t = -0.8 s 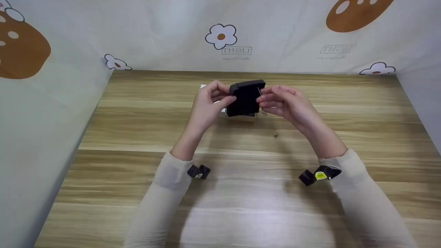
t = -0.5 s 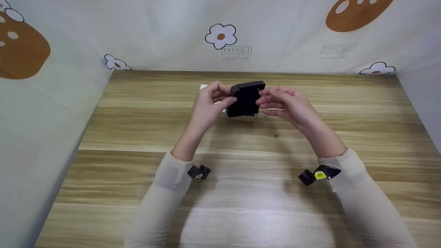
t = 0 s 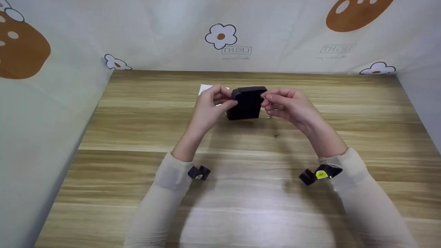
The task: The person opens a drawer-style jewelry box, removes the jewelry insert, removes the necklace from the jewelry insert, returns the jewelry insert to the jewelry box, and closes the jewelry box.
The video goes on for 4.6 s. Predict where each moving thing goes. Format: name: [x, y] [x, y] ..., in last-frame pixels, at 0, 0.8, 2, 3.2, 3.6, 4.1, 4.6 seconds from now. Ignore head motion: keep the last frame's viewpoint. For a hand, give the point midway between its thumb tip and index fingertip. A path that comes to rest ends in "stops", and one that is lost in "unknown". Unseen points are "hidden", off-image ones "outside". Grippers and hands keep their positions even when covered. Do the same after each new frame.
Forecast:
thin silver necklace: [268, 112] [272, 114] [278, 102] [299, 91] [293, 95] [287, 110] [279, 112]
left hand: [231, 102] [231, 105] [231, 108] [228, 108] stops
right hand: [261, 99] [264, 96] [282, 79] [310, 70] [303, 79] [291, 93] [282, 102]

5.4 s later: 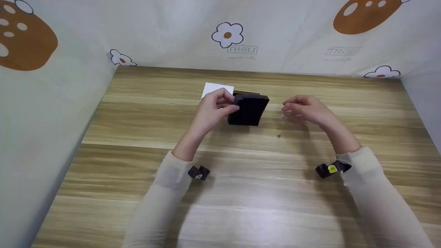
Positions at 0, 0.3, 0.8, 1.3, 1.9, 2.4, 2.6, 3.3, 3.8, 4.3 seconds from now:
black foam jewelry insert: [248, 110] [250, 111] [251, 111] [251, 108] [251, 97] [248, 99] [247, 100] [246, 101] [244, 102] [241, 104]
thin silver necklace: [283, 114] hidden hidden hidden [286, 105] stops
brown cardboard box drawer: [247, 94] [247, 94] [247, 94] [247, 94] [247, 94] [247, 94] [247, 94] [247, 94] [247, 94] [243, 106]
left hand: [233, 108] [235, 108] [237, 107] [235, 103] [226, 99] [219, 100] [218, 104] [216, 108] stops
right hand: [282, 107] [277, 108] [268, 110] [263, 109] [264, 99] [258, 98] [256, 99] [254, 103] [246, 109] [237, 114]

